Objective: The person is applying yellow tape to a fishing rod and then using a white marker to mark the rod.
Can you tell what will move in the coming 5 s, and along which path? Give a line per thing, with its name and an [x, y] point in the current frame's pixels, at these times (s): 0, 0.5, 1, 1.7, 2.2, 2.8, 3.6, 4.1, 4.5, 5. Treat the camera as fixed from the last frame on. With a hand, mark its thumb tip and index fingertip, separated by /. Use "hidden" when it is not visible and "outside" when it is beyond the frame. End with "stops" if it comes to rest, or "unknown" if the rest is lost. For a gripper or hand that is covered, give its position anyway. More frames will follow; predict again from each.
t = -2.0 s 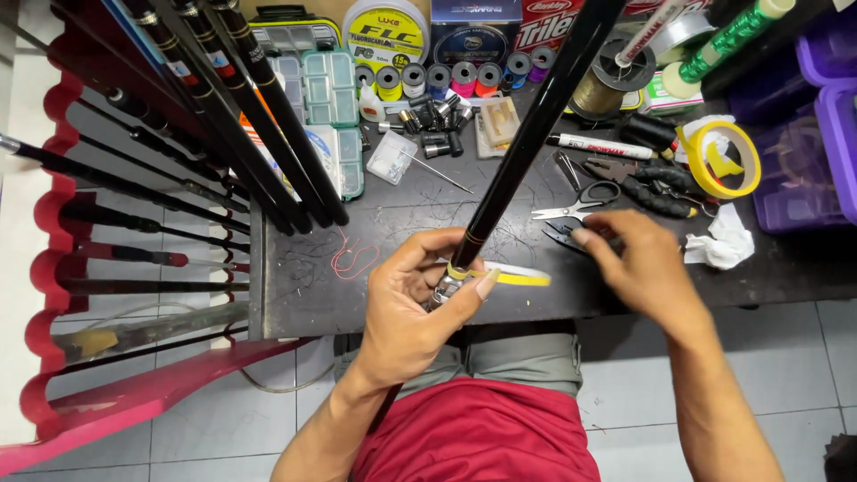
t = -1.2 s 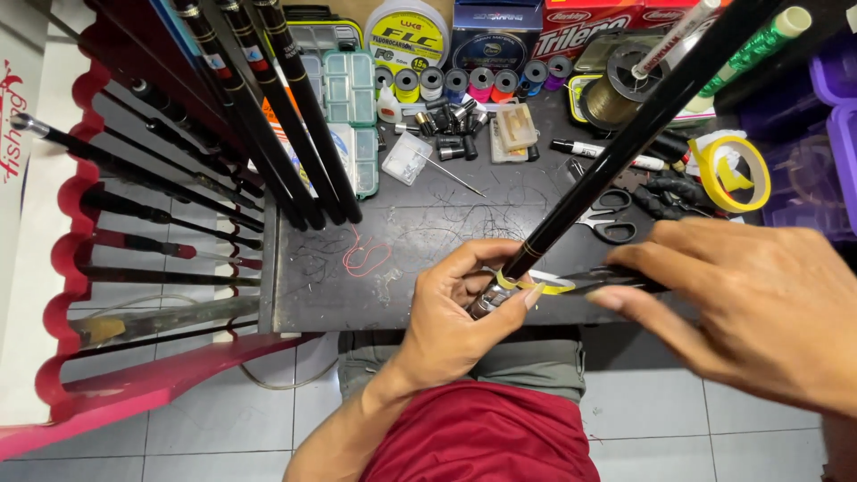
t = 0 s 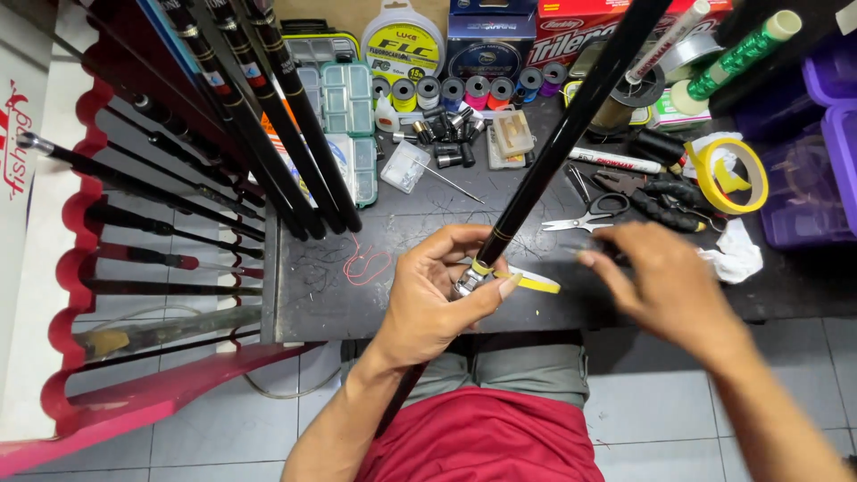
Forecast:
black fishing rod: [509, 224] [530, 209] [542, 204] [569, 203] [552, 192] [586, 167] [527, 156] [534, 158] [529, 164] [542, 166]
black thread snips: [596, 250] [598, 269] stops
strip of yellow tape: [536, 283] [559, 289] [629, 214] [635, 196] [635, 181] [638, 216] [583, 255] [554, 314] [543, 325] [539, 327]
left hand: [512, 286]/[498, 240] [536, 271]/[532, 223] [485, 227]/[536, 213] [490, 280]/[510, 228] [491, 327]/[498, 319] [536, 325]/[530, 296] [515, 313]/[502, 286] [516, 313]/[508, 296] [493, 323]/[500, 288] [493, 326]/[502, 306]
right hand: [584, 262]/[598, 238] [568, 314]/[536, 318] [526, 264]/[595, 248] [537, 253]/[604, 235] [534, 235]/[605, 217] [625, 236]/[584, 257] [593, 276]/[566, 263] [566, 330]/[564, 338] [549, 334]/[553, 346] [548, 336]/[550, 347]

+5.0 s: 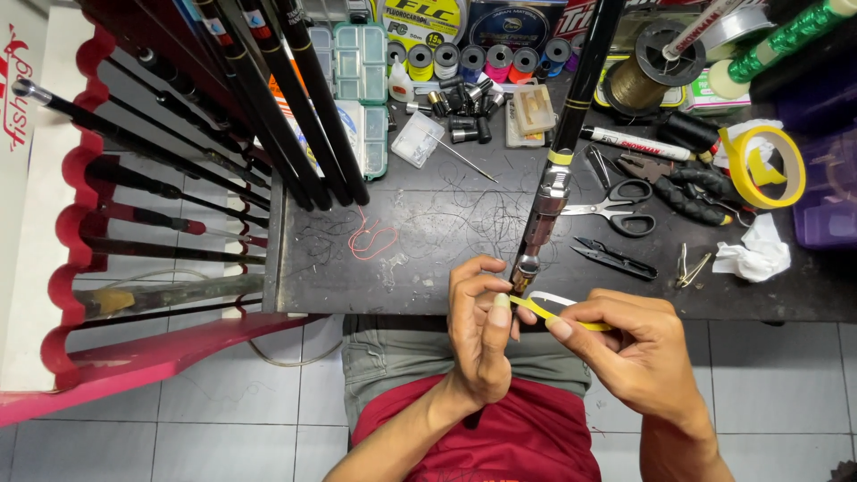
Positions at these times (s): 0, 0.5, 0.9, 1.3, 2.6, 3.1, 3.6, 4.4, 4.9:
black fishing rod: [564, 142] [563, 143] [563, 144] [558, 141] [553, 139] [551, 138] [549, 138] [548, 139] [542, 144]
strip of yellow tape: [546, 313] [550, 317] [553, 321] [555, 301] [560, 286] [559, 285] [560, 285] [561, 285] [553, 288]
left hand: [499, 310]/[509, 290] [506, 297]/[515, 300] [500, 297]/[504, 296] [500, 295]/[501, 292] [492, 279]/[502, 280] [493, 278]/[500, 277] [490, 278]/[499, 277] [492, 276]/[500, 279] [487, 282]/[498, 283]
right hand: [555, 323]/[557, 335] [556, 330]/[557, 337] [584, 337]/[574, 326] [592, 314]/[596, 324] [538, 283]/[536, 287] [538, 283]/[536, 287] [535, 282]/[532, 288] [532, 276]/[528, 283] [520, 276]/[517, 283]

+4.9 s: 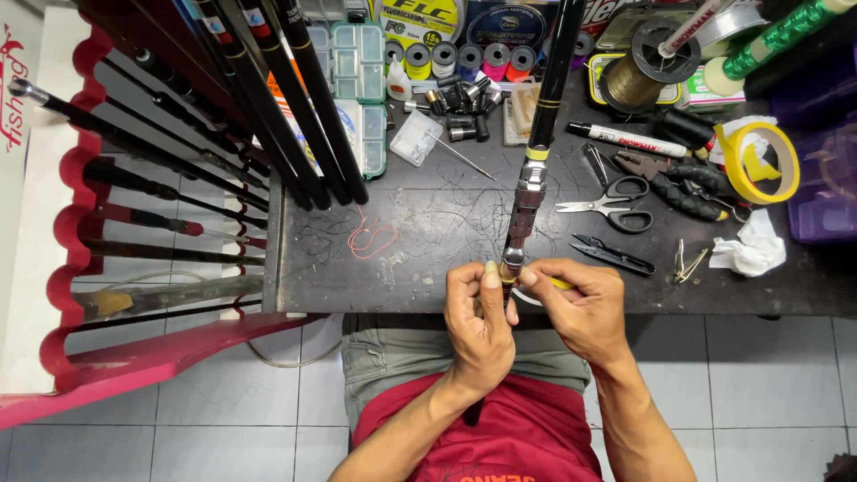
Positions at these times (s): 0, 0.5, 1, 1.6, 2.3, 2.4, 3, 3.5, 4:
black fishing rod: [540, 139] [536, 138] [541, 140] [557, 150] [609, 180] [627, 182] [695, 182] [767, 226] [719, 271]
strip of yellow tape: [552, 283] [542, 271] [537, 268] [540, 273] [553, 289] [555, 290] [568, 287] [573, 280] [538, 267]
left hand: [486, 278]/[497, 279] [484, 275]/[495, 276] [490, 272]/[501, 275] [494, 282]/[505, 287] [522, 302]/[521, 305] [530, 304]/[528, 306] [576, 333]/[560, 310] [549, 303]/[546, 275] [511, 309]/[521, 279]
right hand: [519, 271]/[516, 279] [517, 269]/[522, 276] [506, 269]/[520, 268] [510, 275]/[523, 276] [537, 302]/[550, 297] [537, 306]/[552, 298] [565, 298]/[565, 286] [580, 296]/[561, 281] [539, 330]/[541, 280]

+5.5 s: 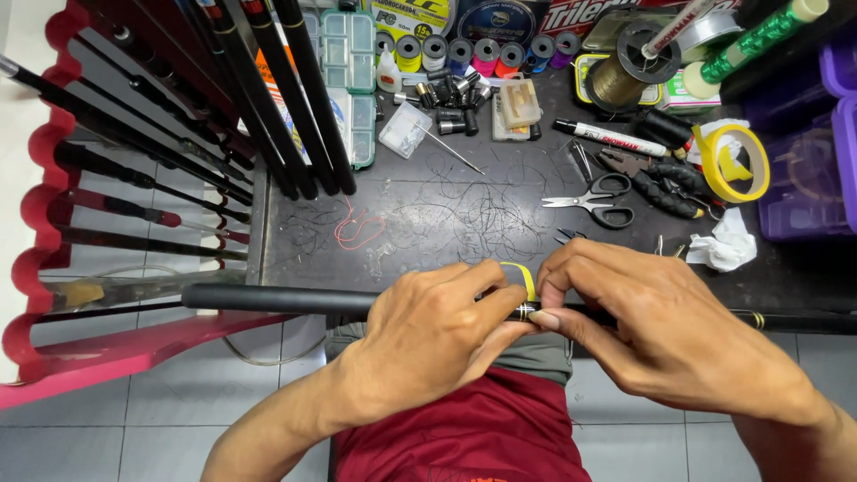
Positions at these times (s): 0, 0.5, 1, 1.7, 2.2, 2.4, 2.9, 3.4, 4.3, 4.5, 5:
black fishing rod: [603, 315] [594, 307] [594, 305] [678, 271] [707, 185] [689, 135] [659, 92] [668, 106] [671, 114] [670, 116] [686, 160]
strip of yellow tape: [524, 276] [523, 276] [522, 277] [528, 279] [547, 297] [566, 301] [571, 295] [557, 300] stops
left hand: [533, 324]/[512, 306] [529, 318]/[514, 301] [521, 315]/[511, 292] [523, 311]/[527, 266] [519, 300]/[533, 260] [526, 308]/[527, 253] [507, 294]/[507, 246] [516, 333]/[494, 284] [495, 305]/[525, 318] [490, 312]/[519, 325] [522, 311]/[499, 327]
right hand: [541, 314]/[561, 313] [538, 304]/[555, 308] [531, 301]/[546, 305] [604, 369]/[613, 362] [559, 310]/[538, 325] [611, 331]/[593, 343] [634, 332]/[621, 336] [616, 316]/[601, 325] [599, 306]/[593, 315] [595, 307]/[587, 312] [589, 296]/[571, 301]

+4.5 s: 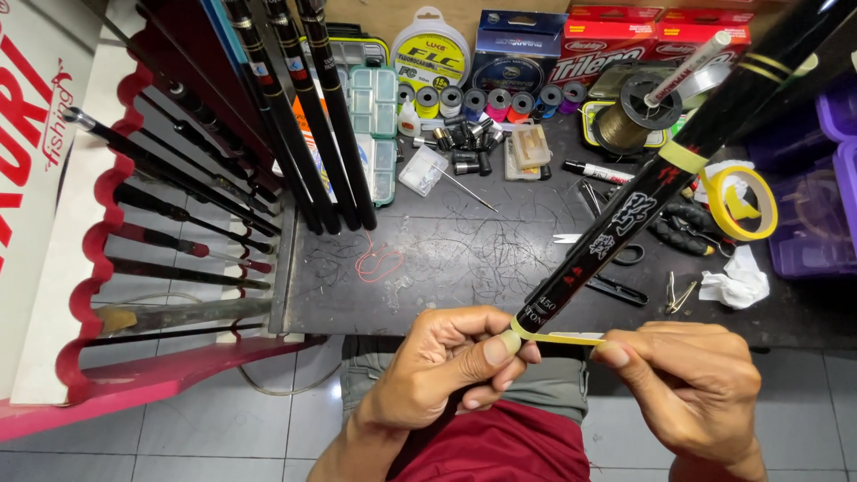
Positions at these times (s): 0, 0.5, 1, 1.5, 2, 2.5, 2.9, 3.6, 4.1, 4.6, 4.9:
black fishing rod: [667, 171] [685, 209] [695, 234] [628, 202] [621, 194] [632, 197] [639, 205] [632, 196] [630, 198] [619, 209] [616, 223]
black thread snips: [615, 289] [615, 289] [615, 289] [605, 271] [595, 260] [550, 300] [543, 306] [604, 275] [617, 259] stops
strip of yellow tape: [564, 339] [566, 332] [589, 319] [560, 285] [546, 286] [527, 307] [533, 303] [544, 295] [547, 320] [657, 222] [674, 224]
left hand: [506, 347]/[534, 360] [537, 347]/[515, 361] [548, 338]/[539, 316] [520, 323]/[523, 321] [521, 317]/[518, 324] [524, 326]/[519, 330] [522, 329]/[514, 341] [528, 315]/[520, 329] [531, 322]/[517, 289] [515, 320]/[499, 322] [503, 330]/[500, 322]
right hand: [606, 343]/[599, 348] [600, 333]/[584, 337] [629, 315]/[589, 340] [587, 287]/[605, 268] [612, 283]/[592, 268] [553, 328]/[620, 325] [537, 331]/[596, 335] [588, 281]/[603, 265] [546, 346]/[530, 355] [644, 257]/[639, 249] [656, 261]/[652, 254]

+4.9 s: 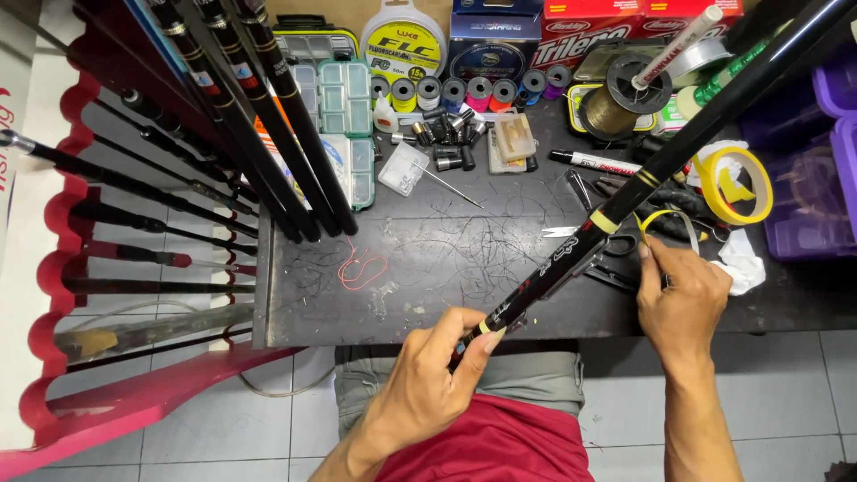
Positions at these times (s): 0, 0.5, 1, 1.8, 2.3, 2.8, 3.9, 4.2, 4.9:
black fishing rod: [604, 222] [592, 250] [565, 257] [575, 305] [552, 276] [511, 251] [500, 239] stops
left hand: [489, 341]/[487, 330] [474, 348]/[474, 342] [456, 358]/[452, 352] [454, 378]/[450, 366] [398, 353]/[388, 338] [375, 319]/[367, 309] [377, 291]/[373, 275] [379, 292]/[372, 276] [386, 294]/[373, 278]
right hand: [648, 250]/[644, 243] [642, 250]/[652, 243] [646, 251]/[643, 244] [716, 264]/[638, 241] [675, 208]/[618, 236] [616, 202]/[576, 215] [611, 219]/[591, 225] [664, 122]/[686, 95] [674, 38]/[684, 42]

